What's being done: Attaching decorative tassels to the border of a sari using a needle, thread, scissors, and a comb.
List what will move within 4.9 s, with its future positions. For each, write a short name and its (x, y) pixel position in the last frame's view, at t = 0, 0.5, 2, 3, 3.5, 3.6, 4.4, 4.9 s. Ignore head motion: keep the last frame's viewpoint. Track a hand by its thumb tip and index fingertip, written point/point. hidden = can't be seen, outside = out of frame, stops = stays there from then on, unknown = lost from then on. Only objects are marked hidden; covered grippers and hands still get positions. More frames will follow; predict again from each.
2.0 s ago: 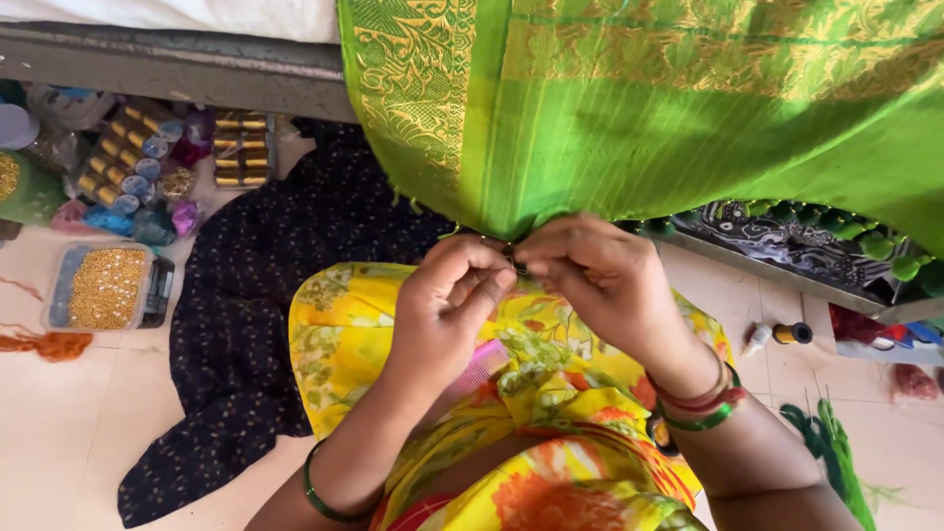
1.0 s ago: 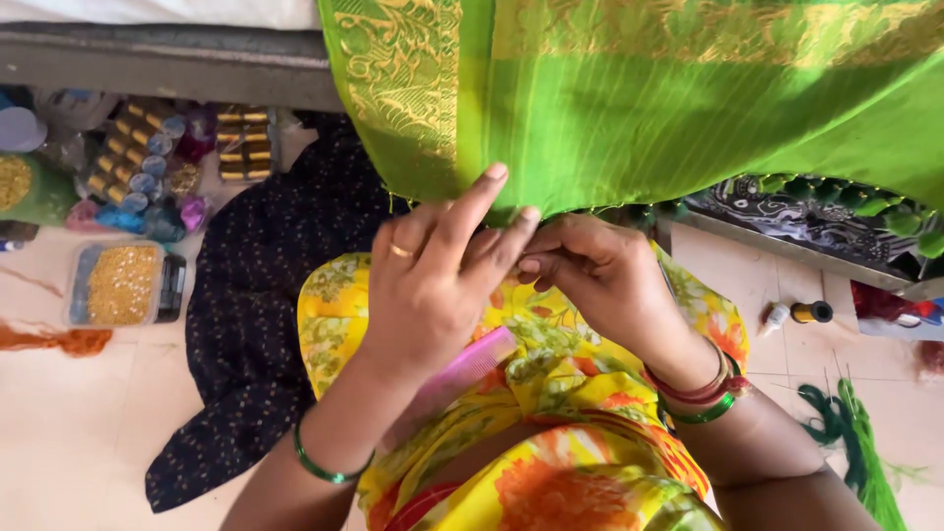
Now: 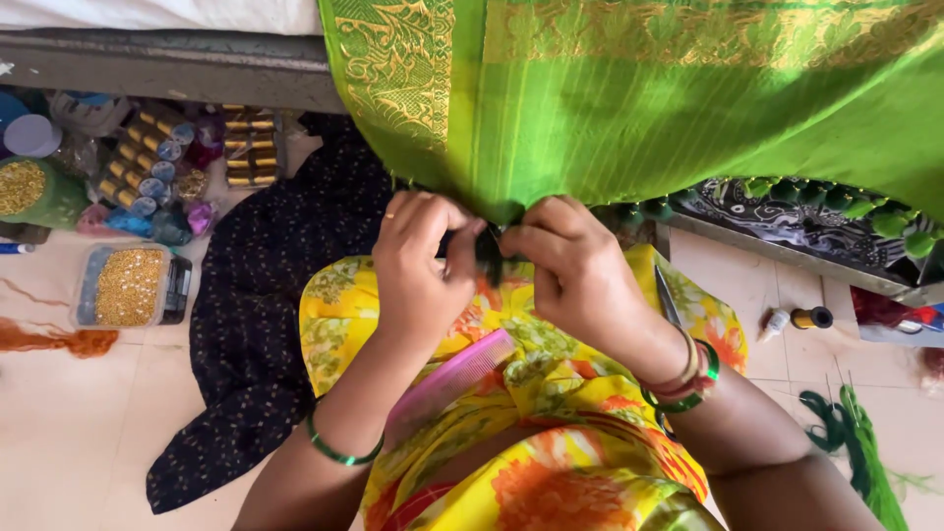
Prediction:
black-handled metal scissors: (676, 324) (676, 324) (676, 324) (676, 324) (676, 324) (676, 324) (664, 344) (568, 293)
green sari with gold border: (590, 100) (590, 104) (589, 111) (613, 122) stops
dark green tassel: (488, 254) (513, 242) (513, 273) (494, 249) (475, 233) (472, 230) (467, 179) (471, 185)
left hand: (469, 224)/(462, 233) (499, 251)/(496, 250) (507, 260)/(498, 256) (473, 258)/(467, 258) (474, 257)/(468, 256) (466, 252)/(459, 251) (457, 195)/(449, 200) (450, 206)/(444, 209)
right hand: (549, 258)/(509, 244) (551, 255)/(538, 236) (550, 245)/(548, 234) (538, 259)/(539, 261) (604, 350)/(601, 343) (640, 380)/(641, 370) (670, 403)/(676, 389) (617, 356)/(628, 350)

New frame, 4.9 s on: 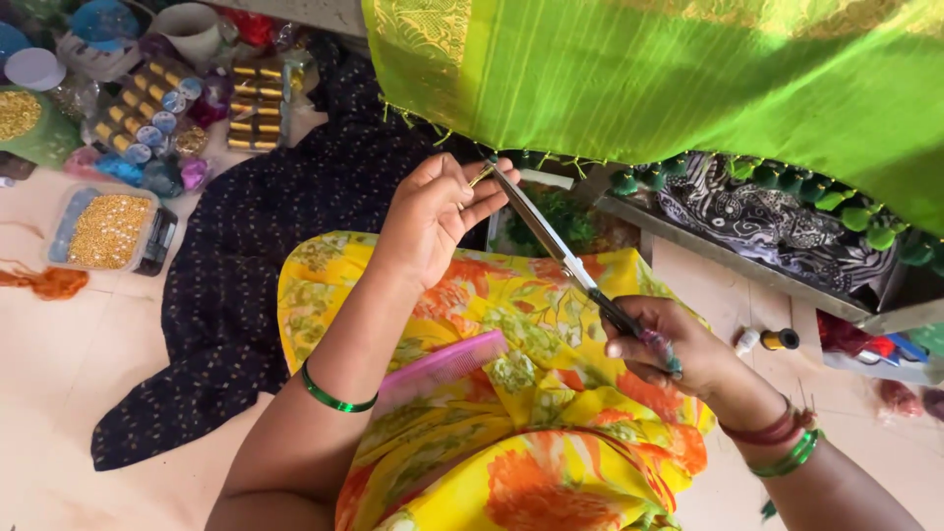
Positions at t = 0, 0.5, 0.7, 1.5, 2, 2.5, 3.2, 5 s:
black-handled metal scissors: (578, 273) (651, 270) (638, 256) (561, 199) (673, 319) (657, 358) (666, 365) (685, 341)
green sari with gold border: (642, 77) (642, 77) (642, 77) (642, 77) (642, 77) (623, 82) (643, 101) (733, 78)
dark green tassel: (488, 167) (512, 156) (506, 172) (506, 177) (504, 188) (495, 188) (487, 191) hidden
left hand: (465, 185)/(459, 187) (512, 157)/(523, 154) (505, 174)/(516, 178) (505, 187)/(516, 186) (530, 213)/(525, 175) (442, 148)/(473, 146) (525, 196)/(526, 176) outside
right hand: (611, 352)/(622, 349) (666, 351)/(686, 340) (658, 342)/(687, 315) (604, 279)/(644, 252) (689, 383)/(719, 373) (668, 431)/(685, 420) (665, 435)/(679, 422) unknown

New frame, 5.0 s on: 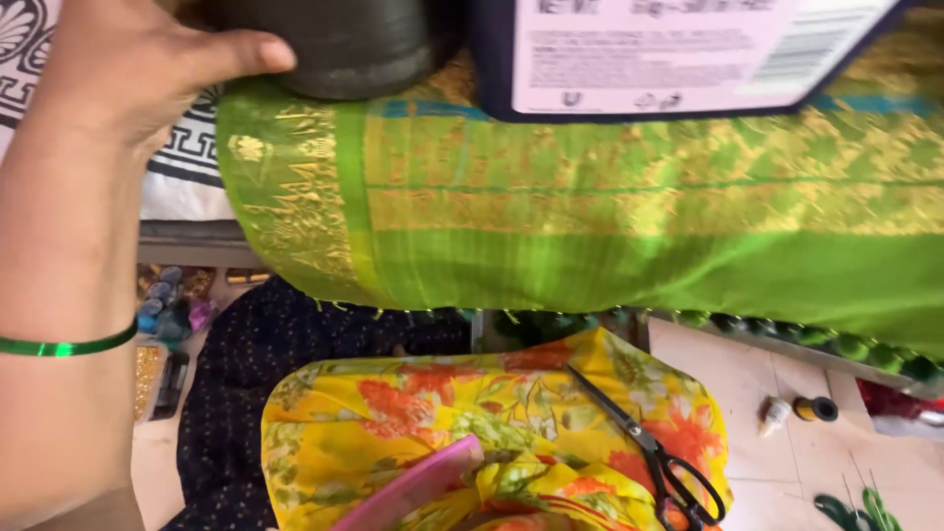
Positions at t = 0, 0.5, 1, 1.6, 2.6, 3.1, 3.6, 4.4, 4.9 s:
black-handled metal scissors: (637, 432) (637, 432) (637, 432) (637, 432) (604, 439) (588, 433) (554, 433) stops
pink plastic comb: (410, 485) (410, 485) (410, 485) (410, 485) (410, 485) (410, 485) (410, 485) (421, 459) (432, 449)
green sari with gold border: (568, 207) (547, 221) (531, 233) (451, 306) stops

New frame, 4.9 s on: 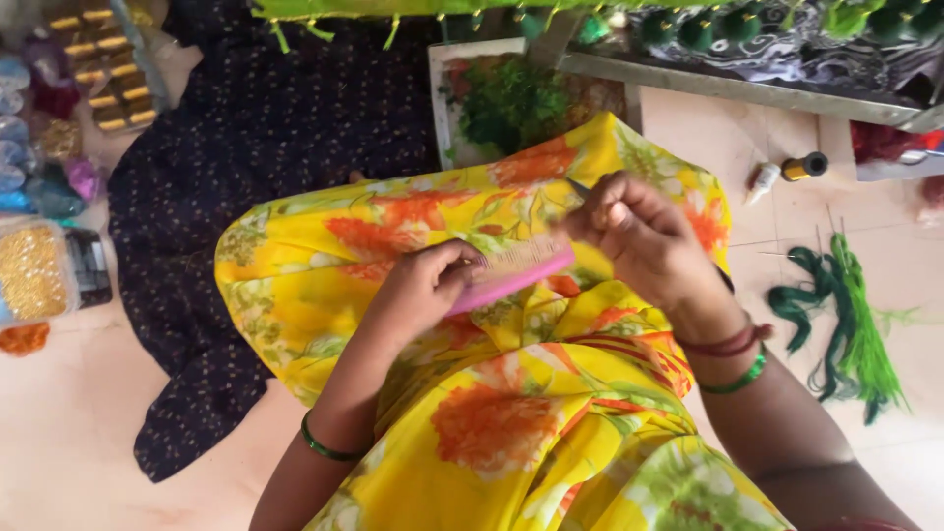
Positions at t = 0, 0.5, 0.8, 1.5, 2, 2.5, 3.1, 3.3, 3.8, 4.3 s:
pink plastic comb: (475, 288) (443, 267) (468, 274) (515, 230) (576, 234) (566, 231) (589, 224) (561, 231) (338, 197) (423, 328)
left hand: (469, 270)/(473, 261) (441, 256)/(440, 249) (456, 263)/(460, 253) (498, 232)/(494, 222) (417, 217)/(416, 219) (555, 193)/(541, 124) (434, 184)/(434, 171) (507, 197)/(480, 140) (326, 168)/(337, 146) (556, 265)/(555, 174)
right hand: (616, 222)/(610, 222) (632, 228)/(618, 226) (651, 255)/(639, 256) (555, 262)/(551, 247) (586, 284)/(588, 285) (578, 288)/(588, 289) (600, 277)/(597, 273) (582, 282)/(583, 277) (667, 218)/(659, 218) (559, 224)/(552, 214)

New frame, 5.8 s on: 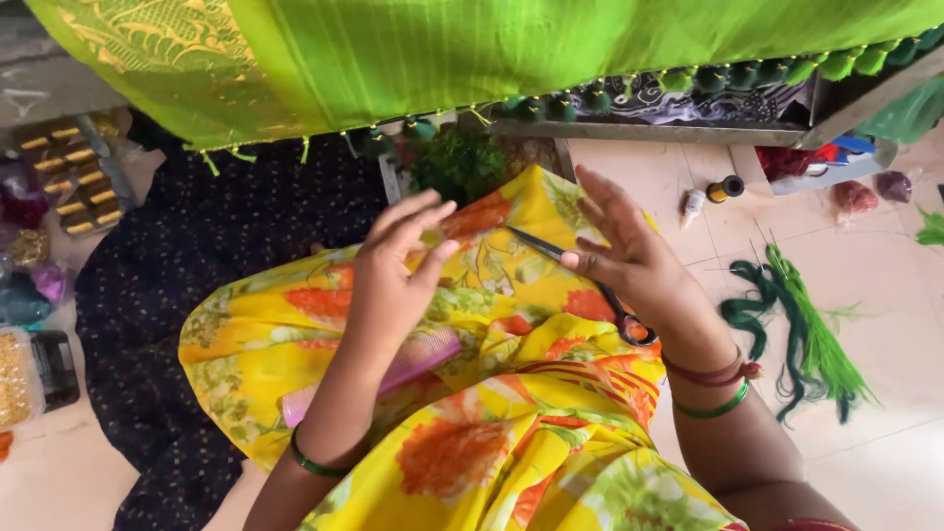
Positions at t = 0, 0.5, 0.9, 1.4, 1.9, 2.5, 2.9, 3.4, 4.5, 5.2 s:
left hand: (453, 241)/(455, 217) (529, 289)/(535, 278) (526, 314)/(533, 297) (531, 312)/(536, 295) (528, 307)/(538, 296) (519, 290)/(527, 258) (494, 371)/(574, 316) (526, 524)/(566, 347) (493, 205)/(497, 170) (426, 211)/(442, 167)
right hand: (569, 260)/(584, 179) (548, 286)/(522, 218) (547, 295)/(539, 291) (555, 303)/(554, 292) (556, 299)/(560, 293) (557, 274)/(549, 253) (534, 455)/(465, 347) (590, 337)/(527, 431) (435, 230)/(423, 199) (417, 223)/(389, 194)

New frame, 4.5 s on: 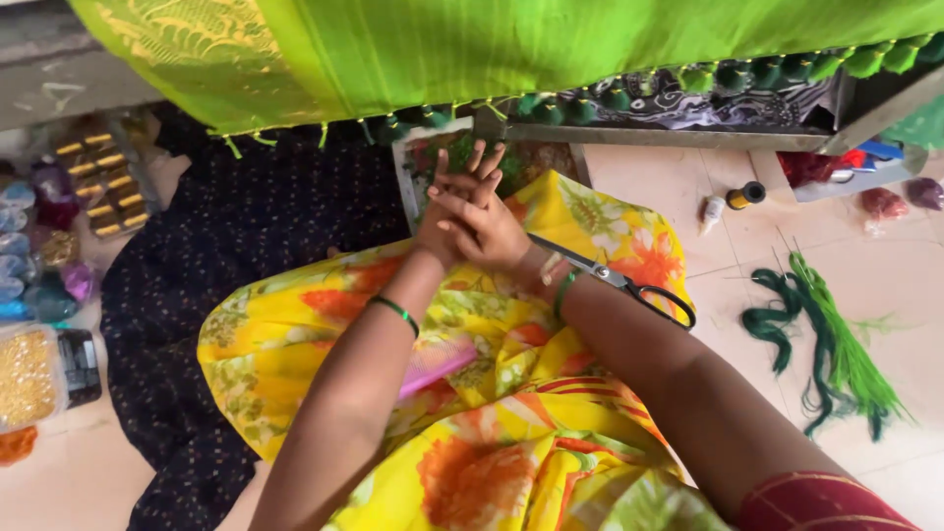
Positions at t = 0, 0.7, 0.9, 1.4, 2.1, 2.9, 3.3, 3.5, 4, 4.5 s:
dark green thread bundle with needle: (770, 316) (770, 316) (770, 316) (770, 316) (770, 316) (770, 316) (789, 296) (786, 329) (807, 346) (807, 346)
left hand: (503, 204)/(508, 169) (437, 211)/(454, 168) (415, 205)/(419, 164) (424, 216)/(433, 170) (426, 216)/(435, 176) (423, 221)/(410, 189) (421, 221)/(411, 200) (422, 217)/(413, 205) (416, 221)/(411, 211) (413, 222)/(403, 217)
right hand: (445, 227)/(434, 197) (427, 222)/(401, 193) (455, 204)/(438, 162) (457, 206)/(439, 162) (458, 213)/(439, 170) (830, 272)/(837, 262) (743, 310)/(769, 292) (729, 361)/(756, 334) (794, 279)/(807, 270) (830, 265)/(831, 263)

